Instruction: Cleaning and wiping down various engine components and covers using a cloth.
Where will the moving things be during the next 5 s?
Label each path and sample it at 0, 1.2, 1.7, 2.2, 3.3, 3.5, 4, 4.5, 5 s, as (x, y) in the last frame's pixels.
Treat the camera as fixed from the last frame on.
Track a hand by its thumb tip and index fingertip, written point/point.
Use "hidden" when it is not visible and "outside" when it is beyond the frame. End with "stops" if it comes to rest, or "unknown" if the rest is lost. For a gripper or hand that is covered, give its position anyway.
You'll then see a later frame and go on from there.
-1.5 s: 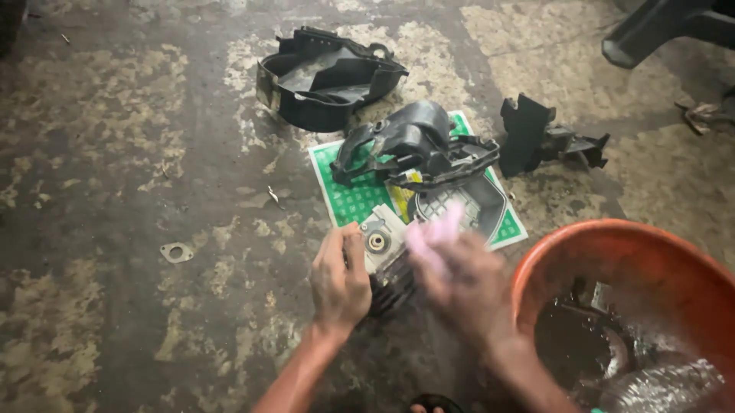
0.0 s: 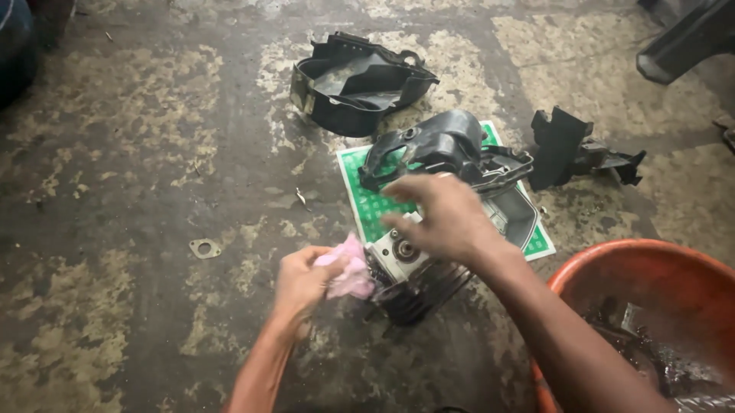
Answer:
pink cloth: (348, 270) (371, 275) (359, 265) (365, 272) (561, 228) (565, 242) (577, 219) (534, 252) (421, 278)
finned metal cylinder head: (413, 270) (408, 276) (405, 277) (407, 276) (422, 255) (423, 239) (450, 269) (442, 285) (415, 290)
left hand: (348, 258)/(347, 253) (355, 284)/(363, 259) (358, 271)/(350, 251) (355, 278)/(370, 242) (488, 290)/(453, 215) (456, 268)/(435, 232) (440, 320)/(442, 271) (408, 329)/(419, 284) (393, 336)/(399, 300)
right hand: (380, 230)/(379, 204) (395, 217)/(404, 214) (395, 219)/(405, 215) (395, 218)/(405, 214) (601, 185)/(558, 193) (598, 201)/(555, 212) (629, 189)/(557, 197) (564, 234)/(524, 231) (427, 281)/(424, 273)

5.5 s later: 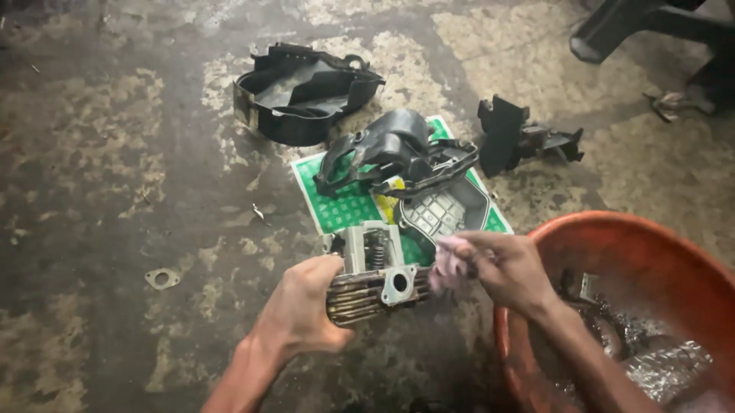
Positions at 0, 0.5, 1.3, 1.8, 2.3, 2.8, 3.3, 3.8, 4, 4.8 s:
pink cloth: (450, 264) (384, 255) (430, 243) (351, 260) (349, 259) (353, 270) (374, 310) (377, 322) (374, 344) (410, 260)
finned metal cylinder head: (372, 275) (360, 261) (340, 243) (334, 243) (344, 240) (346, 241) (355, 241) (361, 245) (365, 245) (358, 247)
left hand: (347, 315)/(338, 285) (356, 302)/(344, 272) (325, 248)/(319, 239) (326, 240)/(316, 239) (313, 204)/(304, 236) (323, 216)/(319, 234) (357, 226)/(338, 233) (362, 229)/(346, 236) (374, 229)/(352, 241) (351, 226)/(337, 224)
right hand: (453, 249)/(441, 242) (385, 268)/(375, 253) (451, 220)/(443, 212) (373, 271)/(358, 265) (383, 272)/(365, 273) (374, 303)/(353, 287) (369, 329)/(363, 295) (370, 326)/(362, 309) (373, 307)/(359, 315) (408, 246)/(381, 272)

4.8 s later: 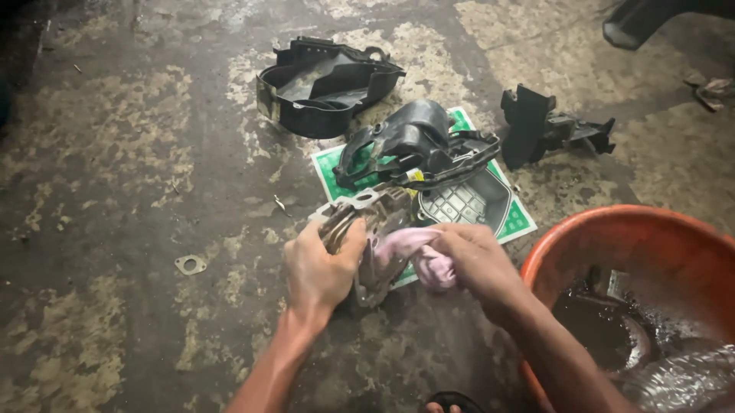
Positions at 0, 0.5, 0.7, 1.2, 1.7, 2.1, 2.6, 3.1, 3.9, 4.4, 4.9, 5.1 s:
pink cloth: (419, 255) (377, 302) (383, 305) (368, 325) (370, 310) (429, 217) (427, 206) (392, 236) (405, 214) (429, 288) (343, 317) (346, 307)
finned metal cylinder head: (367, 241) (375, 233) (375, 225) (375, 232) (371, 228) (365, 241) (364, 232) (361, 239) (366, 235) (367, 236) (244, 280) (230, 297)
left hand: (360, 220)/(347, 218) (374, 214)/(352, 225) (381, 215)/(357, 223) (378, 214)/(357, 220) (375, 213)/(352, 221) (360, 213)/(347, 215) (360, 204)/(341, 213) (357, 207)/(340, 215) (365, 206)/(337, 216) (380, 217)/(368, 213) (258, 241)/(247, 232) (240, 273)/(227, 261)
right hand: (416, 241)/(390, 266) (377, 297)/(371, 306) (383, 261)/(379, 276) (373, 301)/(375, 301) (385, 287)/(366, 274) (430, 221)/(415, 216) (404, 238)/(391, 216) (399, 248)/(378, 235) (403, 236)/(398, 221) (433, 308)/(424, 295) (383, 294)/(359, 281) (367, 219)/(361, 204)

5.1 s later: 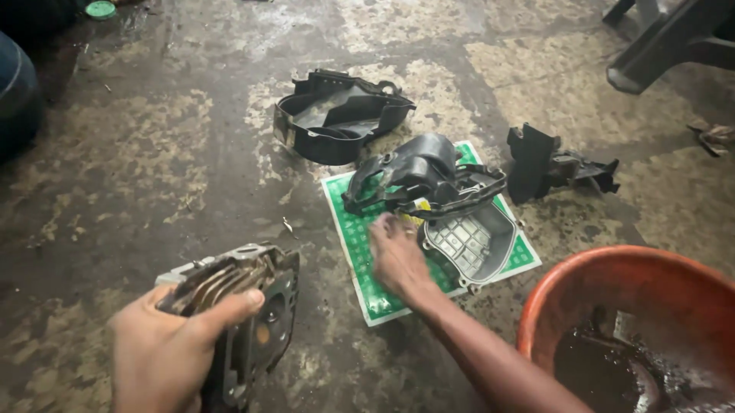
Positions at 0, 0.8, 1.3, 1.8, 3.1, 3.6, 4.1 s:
pink cloth: (350, 336) (363, 300) (376, 334) (450, 356) (420, 344) (312, 336) (346, 371)
finned metal cylinder head: (239, 321) (250, 341) (302, 306) (392, 270) (389, 242) stops
left hand: (253, 300)/(241, 287) (258, 331)/(250, 311) (319, 269)/(320, 267) (394, 218)/(393, 223) (402, 297)/(386, 280) (305, 304)/(324, 304) (340, 327)/(351, 334)
right hand: (375, 249)/(370, 233) (367, 304)/(360, 307) (380, 331)/(374, 335) (466, 345)/(446, 328) (423, 317)/(405, 329) (321, 331)/(318, 303) (339, 290)/(329, 287)

